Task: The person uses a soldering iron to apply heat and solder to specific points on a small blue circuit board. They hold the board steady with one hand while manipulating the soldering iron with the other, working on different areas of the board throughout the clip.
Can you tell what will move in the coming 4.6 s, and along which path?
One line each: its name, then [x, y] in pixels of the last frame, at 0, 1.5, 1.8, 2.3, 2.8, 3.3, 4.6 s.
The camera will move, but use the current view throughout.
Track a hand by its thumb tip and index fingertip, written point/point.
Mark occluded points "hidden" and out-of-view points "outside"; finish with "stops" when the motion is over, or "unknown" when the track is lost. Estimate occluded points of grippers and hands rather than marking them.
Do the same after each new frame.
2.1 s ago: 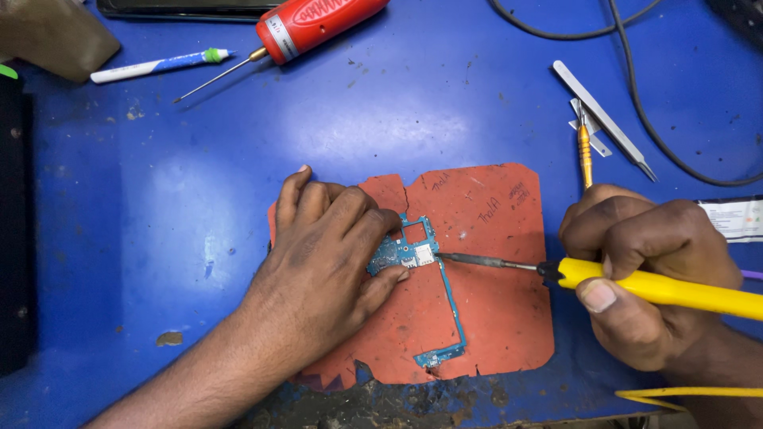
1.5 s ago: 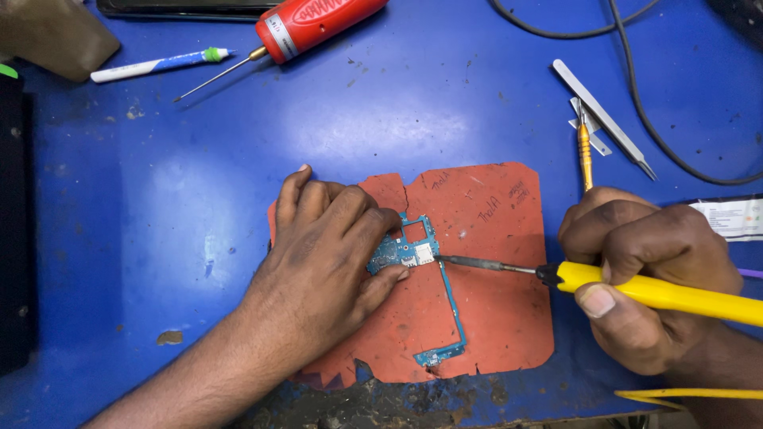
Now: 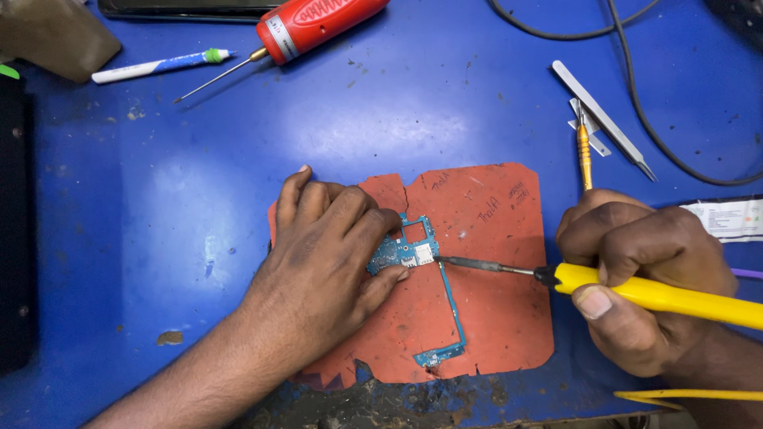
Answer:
yellow soldering iron: [643, 293] [641, 283] [640, 282] [633, 280] [631, 278] [633, 277] [628, 270]
right hand: [576, 293]/[621, 288] [576, 273]/[607, 250] [574, 272]/[607, 249] [571, 270]/[604, 251] [568, 266]/[600, 247] [572, 266]/[605, 244] [564, 260]/[595, 245]

